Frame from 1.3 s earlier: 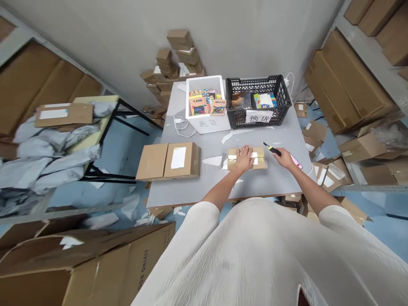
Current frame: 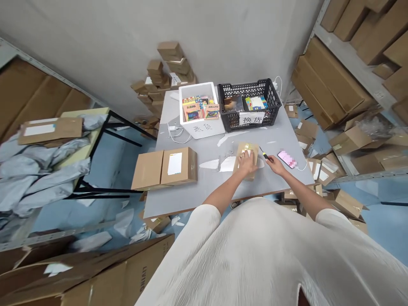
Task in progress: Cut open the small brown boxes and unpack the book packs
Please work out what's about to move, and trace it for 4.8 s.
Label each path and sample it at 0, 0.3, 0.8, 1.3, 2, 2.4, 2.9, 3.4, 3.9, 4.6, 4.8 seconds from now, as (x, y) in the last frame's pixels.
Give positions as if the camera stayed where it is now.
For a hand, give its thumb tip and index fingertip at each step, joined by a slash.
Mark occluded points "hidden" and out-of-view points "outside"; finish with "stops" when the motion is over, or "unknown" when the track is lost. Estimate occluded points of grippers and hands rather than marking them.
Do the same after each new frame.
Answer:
black and yellow utility knife: (266, 156) (266, 160) (269, 162) (270, 160) (267, 158) (273, 161) (269, 164) (269, 162) (270, 160) (275, 161) (273, 161)
left hand: (256, 167)/(253, 151) (247, 171)/(257, 159) (250, 172)/(253, 161) (249, 172)/(251, 161) (250, 171)/(252, 160) (253, 167)/(253, 157) (247, 161)/(251, 152) (249, 159)/(251, 150) (248, 159)/(251, 153) (248, 162)/(247, 154) (242, 167)/(240, 158)
right hand: (265, 159)/(266, 159) (264, 160)/(264, 161) (269, 162)/(272, 167) (270, 162)/(271, 162) (268, 160)/(271, 162) (271, 163)/(275, 165) (269, 167)/(267, 163) (269, 164)/(266, 160) (271, 161)/(268, 156) (278, 165)/(277, 162) (277, 165)/(276, 162)

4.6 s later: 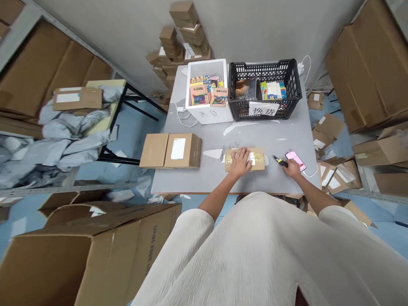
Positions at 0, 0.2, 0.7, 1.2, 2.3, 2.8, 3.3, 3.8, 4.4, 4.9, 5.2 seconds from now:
small taped brown box: (245, 159) (244, 159) (244, 159) (254, 157) (253, 157) (253, 158) stops
left hand: (250, 161)/(251, 151) (243, 165)/(242, 155) (230, 164)/(225, 154) (240, 162)/(236, 152) (235, 163)/(236, 165) (245, 175)/(252, 162) (240, 174)/(239, 156) (244, 171)/(243, 147) stops
right hand: (284, 167)/(284, 163) (283, 166)/(282, 162) (277, 163)/(275, 160) (274, 160)/(272, 155) (265, 150)/(264, 145) (259, 159)/(262, 146) (261, 158)/(263, 146) (262, 159)/(263, 146) (280, 158)/(283, 151) (270, 153)/(266, 150) (250, 161)/(247, 160)

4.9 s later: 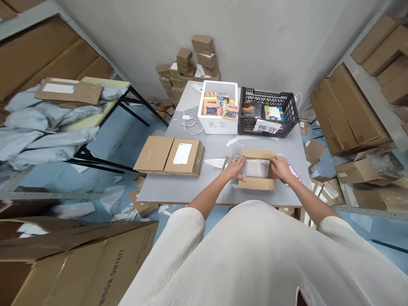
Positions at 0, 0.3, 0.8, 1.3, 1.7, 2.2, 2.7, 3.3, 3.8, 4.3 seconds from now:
small taped brown box: (257, 169) (258, 170) (259, 169) (258, 169) (257, 170) (254, 166) (237, 164) (235, 165) (237, 164) (234, 161)
white translucent wrapping sleeve: (256, 168) (257, 167) (259, 166) (255, 167) (251, 166) (256, 160) (276, 149) (267, 172) (270, 164) (270, 164)
peach illustrated book pack: hidden hidden hidden hidden hidden hidden (279, 154) (272, 176) stops
left hand: (247, 182)/(247, 157) (248, 183)/(248, 157) (248, 184)/(247, 157) (248, 183)/(246, 157) (247, 183)/(246, 157) (243, 180)/(240, 170) (225, 178)/(221, 169) (224, 179)/(220, 168) (227, 178)/(226, 170) (227, 178)/(229, 176)
right hand: (273, 164)/(269, 161) (254, 171)/(251, 171) (249, 172)/(240, 171) (252, 171)/(251, 170) (258, 165)/(254, 165) (265, 155)/(263, 154) (284, 153)/(285, 154) (274, 174)/(276, 169) (258, 165)/(256, 160) (253, 172)/(249, 167)

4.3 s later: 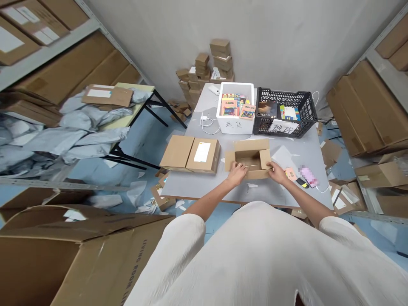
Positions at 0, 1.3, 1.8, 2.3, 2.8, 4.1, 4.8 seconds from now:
small taped brown box: (251, 159) (239, 141) stops
white translucent wrapping sleeve: (284, 162) (280, 160) (278, 161) (276, 162) (272, 160) (250, 139) (243, 145)
left hand: (245, 175)/(246, 174) (270, 170)/(274, 169) (274, 169)/(275, 166) (271, 170)/(274, 166) (270, 165)/(271, 165) (247, 148)/(251, 145) (238, 145)/(241, 145)
right hand: (270, 171)/(266, 165) (291, 178)/(287, 175) (289, 176)/(290, 170) (286, 172)/(289, 165) (292, 172)/(289, 168) (254, 146)/(252, 141) (245, 146)/(243, 143)

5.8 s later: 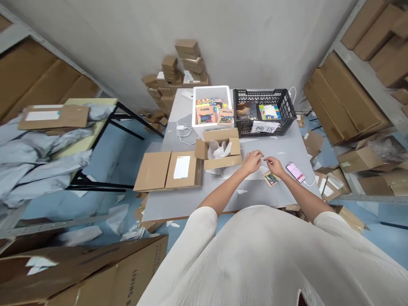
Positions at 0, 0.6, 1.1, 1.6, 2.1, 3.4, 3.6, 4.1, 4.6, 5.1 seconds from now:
small taped brown box: (221, 149) (221, 149) (221, 149) (221, 149) (221, 149) (221, 149) (221, 149) (221, 149) (226, 153) (231, 153)
white translucent wrapping sleeve: (219, 150) (219, 150) (219, 150) (219, 150) (219, 150) (219, 150) (219, 150) (219, 150) (225, 152) (228, 154)
peach illustrated book pack: (272, 178) (276, 173) (275, 177) (270, 169) (256, 156) (209, 134) (198, 115) stops
left hand: (258, 159)/(264, 157) (270, 175)/(272, 172) (267, 178)/(268, 176) (263, 171)/(261, 168) (248, 158)/(246, 156) (207, 146)/(205, 139) (201, 139)/(200, 129) (199, 143)/(201, 135) (206, 154)/(205, 149) (219, 171)/(215, 152)
right hand: (268, 162)/(263, 161) (281, 182)/(278, 181) (278, 183)/(276, 182) (272, 175)/(276, 174) (259, 165)/(263, 164) (217, 140)/(217, 139) (211, 134)/(213, 130) (216, 138)/(217, 137) (240, 151)/(241, 150) (241, 155)/(242, 154)

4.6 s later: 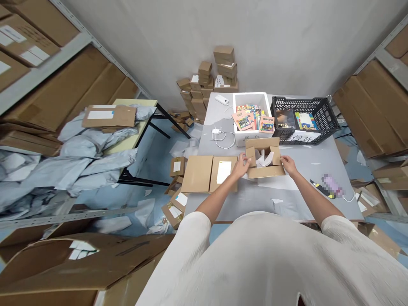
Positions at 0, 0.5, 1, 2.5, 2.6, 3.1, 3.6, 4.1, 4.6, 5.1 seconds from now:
small taped brown box: (264, 159) (268, 159) (275, 164) (184, 192) (179, 192) (177, 199) stops
white translucent wrapping sleeve: (264, 158) (268, 160) (281, 171) (154, 225) (146, 227) hidden hidden hidden hidden hidden
brown box with white label: (224, 173) (224, 173) (224, 173) (224, 173) (224, 173) (224, 173) (227, 174) (227, 172) (239, 173) (264, 176)
left hand: (250, 159)/(247, 155) (263, 177)/(258, 158) (277, 182)/(266, 165) (137, 272)/(129, 270) (132, 275)/(125, 269) (164, 244)/(154, 232) (206, 205)/(203, 193) (225, 193)/(220, 185) (234, 195)/(232, 185) (256, 196)/(256, 187)
right hand: (280, 158)/(280, 157) (285, 163)/(283, 162) (309, 171)/(300, 174) (187, 225)/(184, 223) (178, 231)/(173, 226) (190, 221)/(187, 218) (228, 191)/(226, 189) (245, 188)/(242, 185) (250, 190)/(250, 184) (273, 195)/(274, 190)

